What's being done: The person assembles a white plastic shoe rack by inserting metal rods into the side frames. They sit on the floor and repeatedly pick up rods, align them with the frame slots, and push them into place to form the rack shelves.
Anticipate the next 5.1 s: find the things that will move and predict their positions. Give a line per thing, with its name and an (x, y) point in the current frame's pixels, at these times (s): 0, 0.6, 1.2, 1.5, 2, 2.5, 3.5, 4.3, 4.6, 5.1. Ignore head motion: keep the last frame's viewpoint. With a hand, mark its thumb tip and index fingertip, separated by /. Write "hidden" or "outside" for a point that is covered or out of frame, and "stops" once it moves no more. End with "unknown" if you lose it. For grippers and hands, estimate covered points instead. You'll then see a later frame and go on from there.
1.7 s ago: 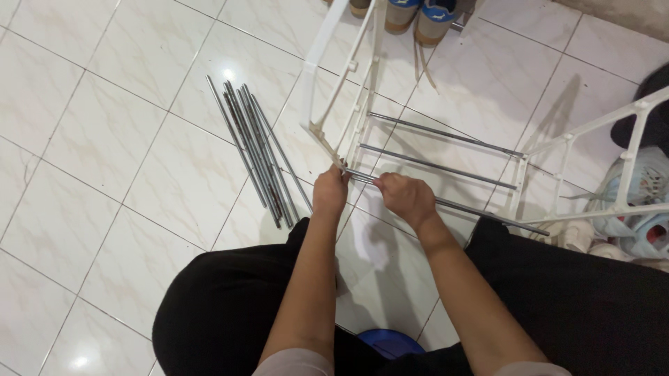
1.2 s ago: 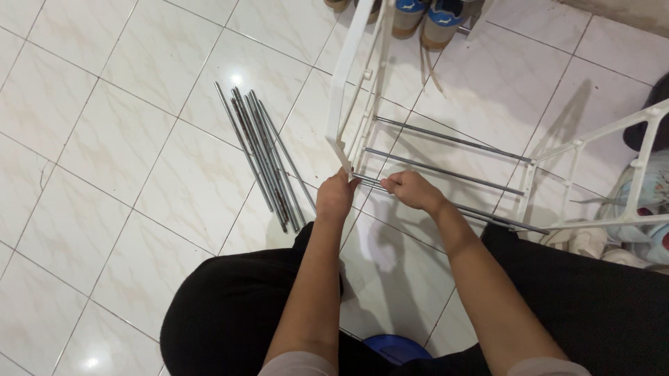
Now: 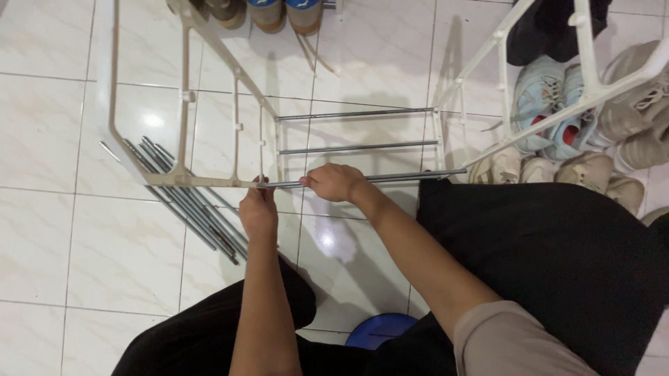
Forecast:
white plastic shoe rack: (358, 147) (360, 159) (360, 159) (346, 154) (341, 144) (338, 142) (341, 143) (335, 137) (340, 137) (333, 136)
silver metal rod: (366, 179) (368, 190) (362, 200) (343, 188) (333, 171) (330, 166) (328, 168) (327, 170) (330, 171) (333, 173)
left hand: (271, 184)/(262, 179) (348, 214)/(332, 209) (408, 199)/(400, 184) (434, 200)/(421, 166) (434, 166)/(424, 158) (425, 163)/(424, 160) (428, 165)/(419, 164) (424, 158)/(420, 155) (421, 159)/(415, 159) (434, 164)/(430, 162)
right hand: (301, 180)/(310, 186) (360, 187)/(370, 185) (463, 184)/(469, 170) (439, 162)/(434, 153) (438, 157)/(433, 150) (438, 160)/(433, 153) (438, 161)/(436, 156) (428, 170)/(438, 155) (429, 158)/(431, 155) (438, 158)/(435, 151)

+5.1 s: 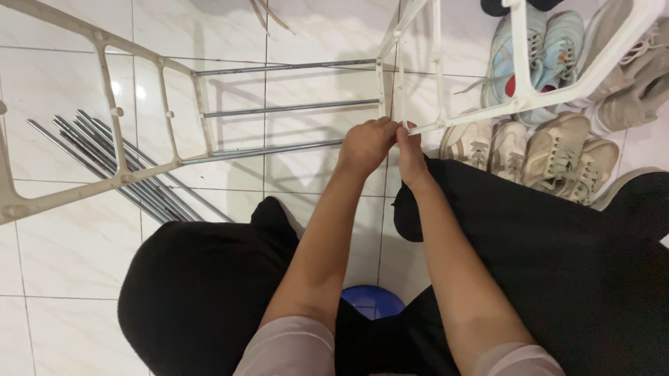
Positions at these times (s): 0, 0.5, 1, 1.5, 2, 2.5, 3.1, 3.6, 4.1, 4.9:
silver metal rod: (291, 147) (294, 147) (298, 148) (299, 150) (300, 149) (301, 146) (306, 144) (307, 143) (308, 143) (301, 135)
left hand: (397, 134)/(394, 132) (389, 137)/(379, 132) (376, 139)/(358, 143) (378, 140)/(362, 143) (379, 137)/(362, 141) (370, 136)/(358, 131) (369, 129)/(355, 135) (372, 128)/(355, 137) (369, 128)/(356, 135) (364, 121)/(350, 128)
right hand: (405, 128)/(403, 121) (396, 132)/(397, 129) (379, 129)/(411, 118) (389, 126)/(403, 124) (389, 124)/(401, 124) (372, 121)/(416, 109) (385, 120)/(419, 104) (387, 118)/(420, 104) (381, 113)/(419, 99) (388, 120)/(414, 92)

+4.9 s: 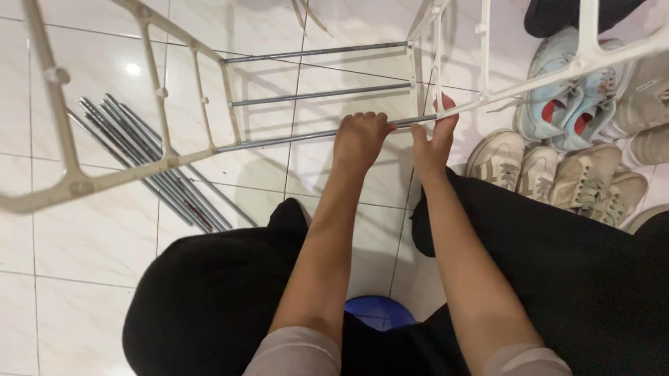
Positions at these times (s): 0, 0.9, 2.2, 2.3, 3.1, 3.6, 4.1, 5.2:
white plastic shoe rack: (322, 94) (316, 106) stops
silver metal rod: (328, 134) (315, 148) stops
silver metal rod: (190, 169) (190, 169) (190, 169) (192, 155) (262, 185) (304, 204) (365, 133) (295, 124)
left hand: (395, 124)/(379, 130) (283, 218)/(271, 213) (261, 226)/(248, 214) (260, 225)/(247, 211) (255, 219)/(240, 210) (270, 207)/(254, 193) (266, 203)/(246, 187) (220, 168)/(189, 150)
right hand: (417, 124)/(447, 97) (331, 167)/(342, 148) (282, 211)/(268, 199) (281, 211)/(267, 199) (327, 191)/(326, 184) (357, 193)/(377, 185) (415, 158)/(431, 167) (365, 160)/(369, 148)

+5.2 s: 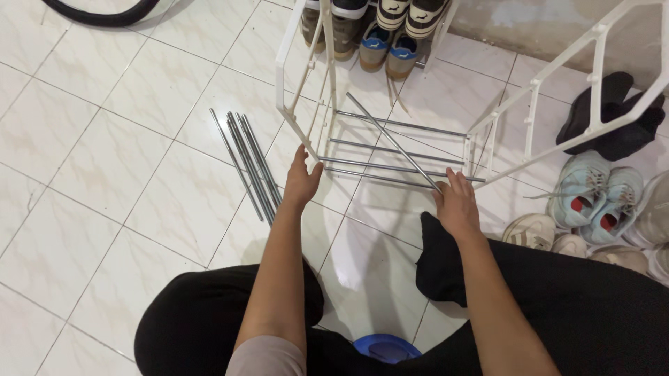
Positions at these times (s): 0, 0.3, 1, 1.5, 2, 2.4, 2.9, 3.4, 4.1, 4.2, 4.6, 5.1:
white plastic shoe rack: (397, 151) (397, 160) (402, 169) (406, 173) (404, 174) (404, 166) (404, 163) (396, 162) (406, 184) stops
silver metal rod: (395, 144) (410, 139) (419, 136) (408, 126) (408, 124) (480, 189) (378, 221) (376, 212) stops
left hand: (320, 164)/(301, 145) (317, 166)/(314, 163) (315, 181)/(317, 171) (335, 163)/(337, 167) (329, 170)/(332, 171) (336, 184)/(326, 174) (357, 184)/(343, 192) (339, 133)/(321, 126) (344, 125)/(342, 125) (345, 126)/(344, 128) stops
right hand: (434, 193)/(438, 185) (435, 182)/(443, 187) (429, 185)/(433, 197) (416, 169)/(423, 184) (424, 161)/(429, 164) (522, 205)/(547, 217) (416, 218)/(414, 215) (395, 142)/(401, 140) (354, 152)/(356, 149) (355, 148)/(355, 149) (355, 148)/(358, 152) (345, 146)/(351, 150)

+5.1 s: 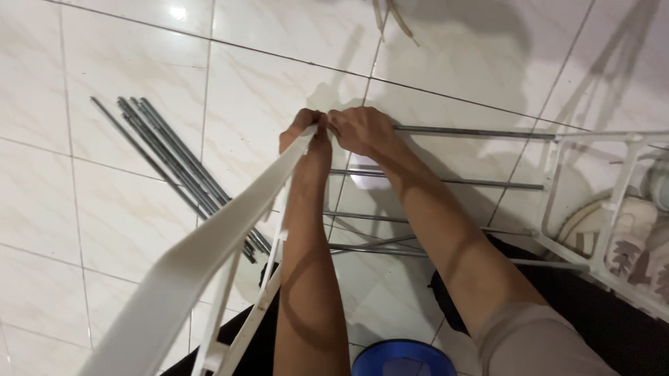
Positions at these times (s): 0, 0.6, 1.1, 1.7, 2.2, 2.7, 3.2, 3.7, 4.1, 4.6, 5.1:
white plastic shoe rack: (437, 180) (456, 190) (456, 190) (456, 190) (456, 190) (456, 190) (456, 190) (456, 190) (484, 208) (445, 168) (456, 171)
silver metal rod: (382, 242) (382, 242) (382, 242) (409, 221) (406, 232) (408, 227) (375, 296) (595, 370) outside (506, 210) (487, 191)
left hand: (322, 115)/(321, 117) (326, 149)/(279, 144) (412, 213)/(402, 201) (348, 238)/(331, 227) (343, 240)/(341, 237) (344, 249)/(338, 241) (267, 297)/(264, 308) (378, 316)/(368, 308) (383, 268)/(370, 245) (344, 199)/(320, 176) (335, 199)/(327, 171)
right hand: (330, 124)/(340, 124) (406, 109)/(409, 100) (573, 204)/(571, 189) (546, 213)/(545, 197) (410, 245)/(413, 236) (421, 237)/(418, 221) (368, 292)/(385, 279) (424, 375)/(437, 337) (528, 307)/(549, 285) (435, 189)/(426, 181) (392, 186)/(405, 183)

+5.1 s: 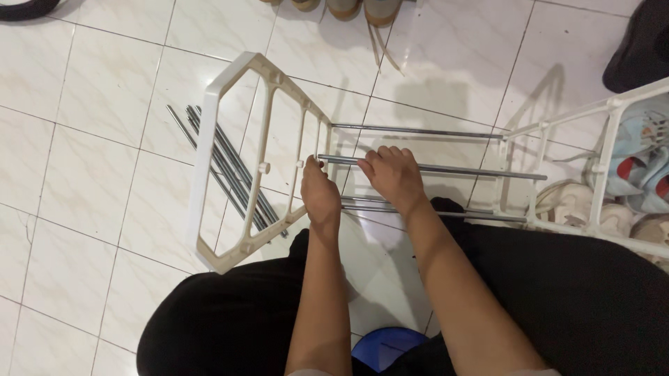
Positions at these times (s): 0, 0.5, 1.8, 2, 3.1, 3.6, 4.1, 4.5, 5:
white plastic shoe rack: (418, 167) (418, 169) (415, 167) (408, 162) (435, 187) (423, 180) (423, 191) (432, 189) (425, 190)
silver metal rod: (431, 168) (433, 171) (428, 169) (435, 162) (454, 198) (432, 174) (430, 177) stops
left hand: (318, 178)/(313, 156) (319, 174)/(313, 154) (318, 172)/(312, 153) (312, 164)/(310, 154) (319, 200)/(324, 196) (316, 202)/(318, 197) (315, 209)/(308, 194) (313, 206)/(308, 193) (317, 200)/(310, 186)
right hand: (359, 164)/(370, 163) (362, 167)/(375, 167) (358, 160)/(365, 165) (350, 155)/(363, 165) (360, 214)/(366, 209) (348, 196)/(361, 193) (343, 189)/(357, 191) (338, 194)/(351, 187) (345, 186)/(356, 190)

